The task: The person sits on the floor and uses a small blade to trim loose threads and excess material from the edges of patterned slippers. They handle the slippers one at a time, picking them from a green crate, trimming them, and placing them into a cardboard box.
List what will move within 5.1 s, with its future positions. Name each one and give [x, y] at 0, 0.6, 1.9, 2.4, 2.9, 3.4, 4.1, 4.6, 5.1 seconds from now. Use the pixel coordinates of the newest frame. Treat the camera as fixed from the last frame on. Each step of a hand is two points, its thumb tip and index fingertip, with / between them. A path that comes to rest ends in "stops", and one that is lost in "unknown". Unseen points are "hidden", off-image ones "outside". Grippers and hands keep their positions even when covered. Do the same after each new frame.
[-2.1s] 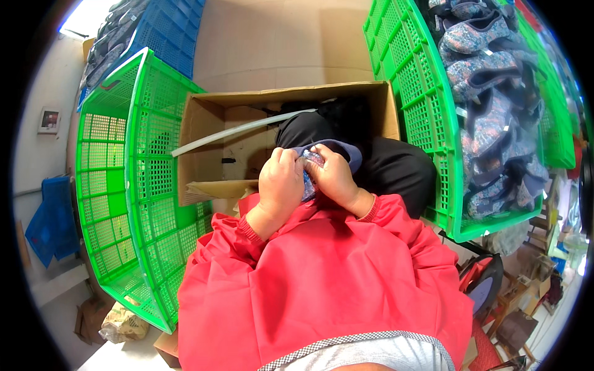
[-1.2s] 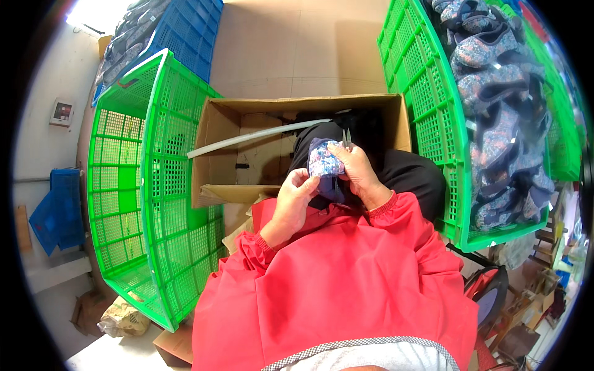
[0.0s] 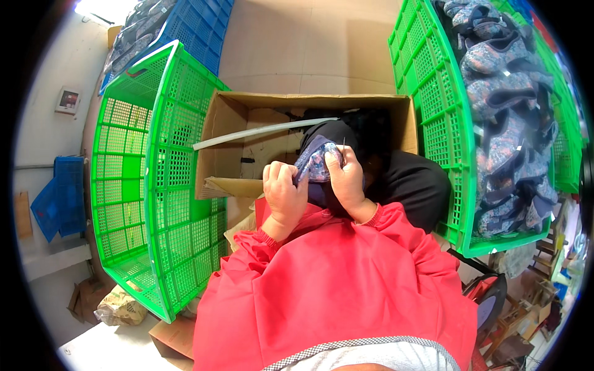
navy slipper with floral lining: [317, 169] [321, 176] [317, 168] [313, 163] [312, 166] [313, 170] [325, 168] [329, 165] [307, 157]
small thread snips: [343, 148] [423, 162] [339, 169] [333, 165] [333, 170] [345, 174] [362, 170] [362, 173] [373, 168]
left hand: [302, 174]/[295, 176] [285, 168]/[291, 160] [310, 150]/[306, 147] [302, 138]/[298, 133] [298, 141]/[297, 126] [292, 156]/[297, 152] [289, 143]/[319, 136] [314, 135]/[326, 130] [286, 121]/[289, 119]
right hand: [328, 154]/[330, 152] [405, 160]/[401, 158] [334, 173]/[335, 173] [328, 170]/[331, 169] [328, 175]/[331, 175] [336, 177]/[337, 178] [342, 180]/[345, 174] [341, 180]/[343, 173] [359, 168]/[352, 165]

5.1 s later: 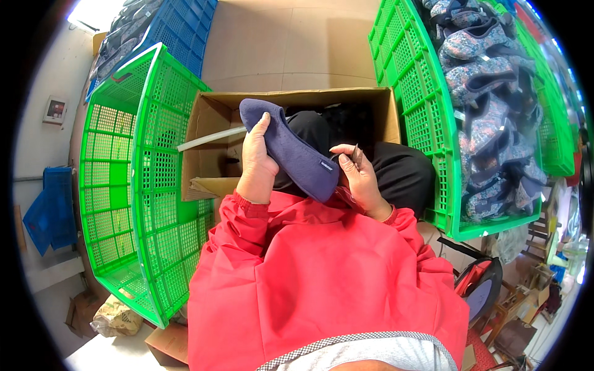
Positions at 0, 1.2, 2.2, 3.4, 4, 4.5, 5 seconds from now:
navy slipper with floral lining: [290, 150] [304, 155] [94, 157] hidden hidden hidden hidden
navy slipper with floral lining: [486, 130] [486, 130] [486, 130] [486, 130] [490, 119] [348, 175] [305, 178]
small thread snips: [355, 156] [364, 156] [375, 160] hidden hidden [394, 162] [405, 157]
left hand: [267, 115]/[271, 114] [256, 121]/[263, 120] [152, 152]/[148, 148] [437, 174]/[454, 137] [470, 130]/[469, 112] [295, 160]/[302, 143] [257, 177]/[257, 155]
right hand: [342, 157]/[334, 154] [351, 154]/[349, 155] [372, 152]/[369, 148] [339, 169]/[335, 163] [339, 174]/[341, 164] [379, 165]/[379, 158] [391, 156]/[388, 147]

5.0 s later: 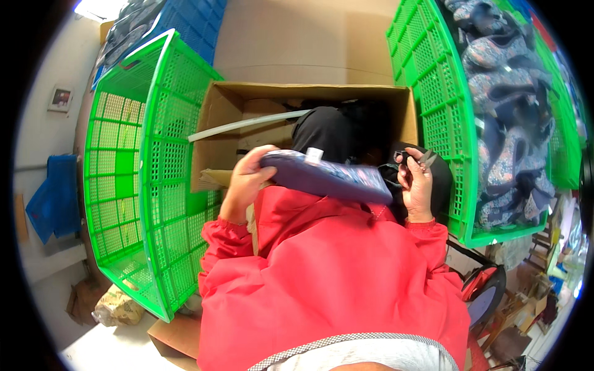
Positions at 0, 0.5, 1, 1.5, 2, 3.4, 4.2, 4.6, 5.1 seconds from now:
navy slipper with floral lining: [325, 177] [319, 186] [311, 188] [379, 212] [388, 210] [398, 204] [393, 215] stops
small thread snips: [424, 160] [379, 165] [377, 173] [415, 182] [439, 164] [413, 175] [411, 181] stops
left hand: [274, 173]/[275, 151] [260, 213]/[267, 212] [345, 190]/[342, 172] [370, 182]/[376, 174] [396, 189]/[397, 170] [400, 157]/[400, 151] [404, 163]/[391, 167] [404, 167]/[394, 168] [401, 154]/[399, 162]
right hand: [410, 159]/[408, 150] [362, 174]/[366, 161] [358, 183]/[364, 174] [404, 198]/[388, 171] [409, 174]/[410, 165] [423, 182]/[416, 176] [420, 187]/[416, 179] [418, 190]/[415, 182] [422, 189]/[415, 174]

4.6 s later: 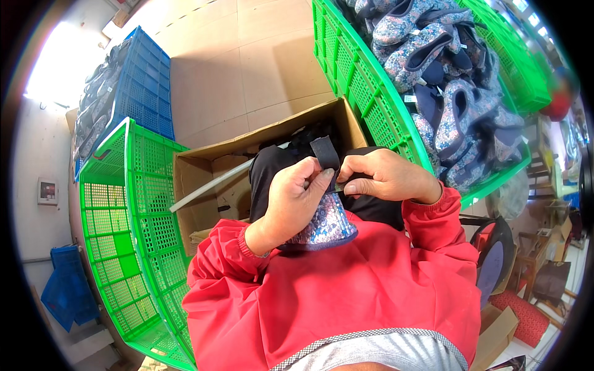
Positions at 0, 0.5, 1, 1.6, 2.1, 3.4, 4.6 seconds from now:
navy slipper with floral lining: [322, 223] [323, 219] [311, 191] [278, 224] [287, 225] [286, 222] hidden
small thread snips: [341, 186] [344, 185] [349, 143] [317, 177] [333, 168] [317, 199] [316, 196]
left hand: [329, 175]/[320, 180] [322, 166]/[322, 173] [294, 168]/[295, 150] [296, 197]/[290, 179] [304, 202]/[297, 189] [313, 181]/[302, 187] unknown
right hand: [345, 190]/[346, 184] [351, 188]/[346, 177] [333, 159]/[329, 143] [307, 191]/[304, 183] [316, 181]/[316, 169] [319, 199]/[319, 203] [315, 196]/[318, 199]

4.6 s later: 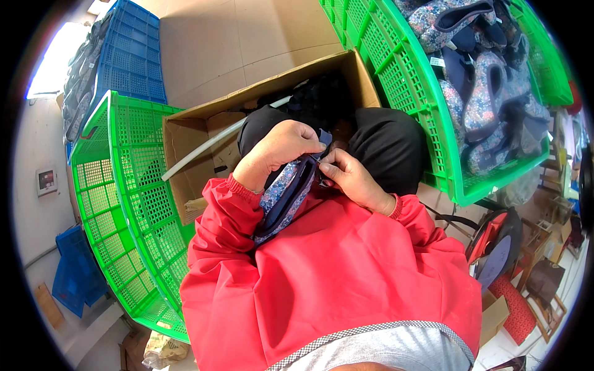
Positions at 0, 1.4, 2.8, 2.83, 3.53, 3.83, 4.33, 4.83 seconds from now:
navy slipper with floral lining: hidden [285, 197] [294, 185] [295, 185] [302, 185] [303, 183] [293, 159] [309, 109]
small thread snips: [321, 165] [317, 158] [319, 164] [319, 165] [330, 171] [332, 168] [343, 131] [278, 126]
right hand: [320, 165]/[324, 169] [322, 161]/[326, 158] [322, 162]/[320, 165] [323, 163]/[321, 166] [334, 172]/[335, 171] [333, 166]/[335, 169] [324, 156]/[322, 125] [317, 113]/[320, 81]

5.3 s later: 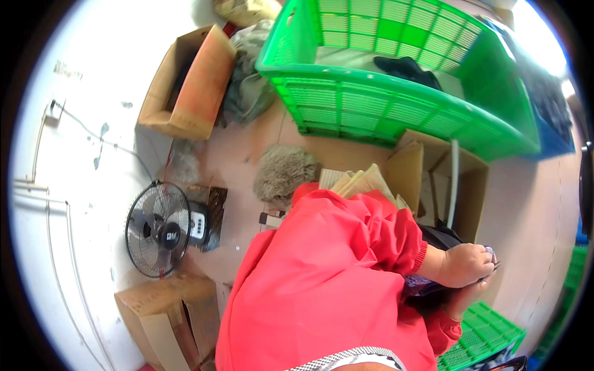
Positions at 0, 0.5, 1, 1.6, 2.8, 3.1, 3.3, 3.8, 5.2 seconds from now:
navy slipper with floral lining: [436, 278] [433, 275] [444, 263] [425, 297] [427, 301] [428, 303] [431, 300] [455, 256] [432, 276]
small thread snips: [492, 269] [484, 248] [486, 260] [456, 315] [448, 309] [446, 305] [441, 305] [431, 305] [434, 308]
left hand: [482, 278]/[481, 272] [478, 247]/[479, 239] [474, 242]/[487, 232] [456, 296]/[467, 298] [445, 296]/[437, 300] [452, 294]/[438, 306] [452, 294]/[447, 298] [471, 220]/[479, 237] [459, 289]/[457, 286]
right hand: [486, 265]/[490, 253] [476, 244]/[477, 235] [474, 262]/[488, 248] [447, 309]/[461, 305] [444, 302]/[441, 301] [446, 301]/[438, 299] [448, 297]/[444, 292] [428, 298]/[430, 291] [418, 306]/[427, 305]

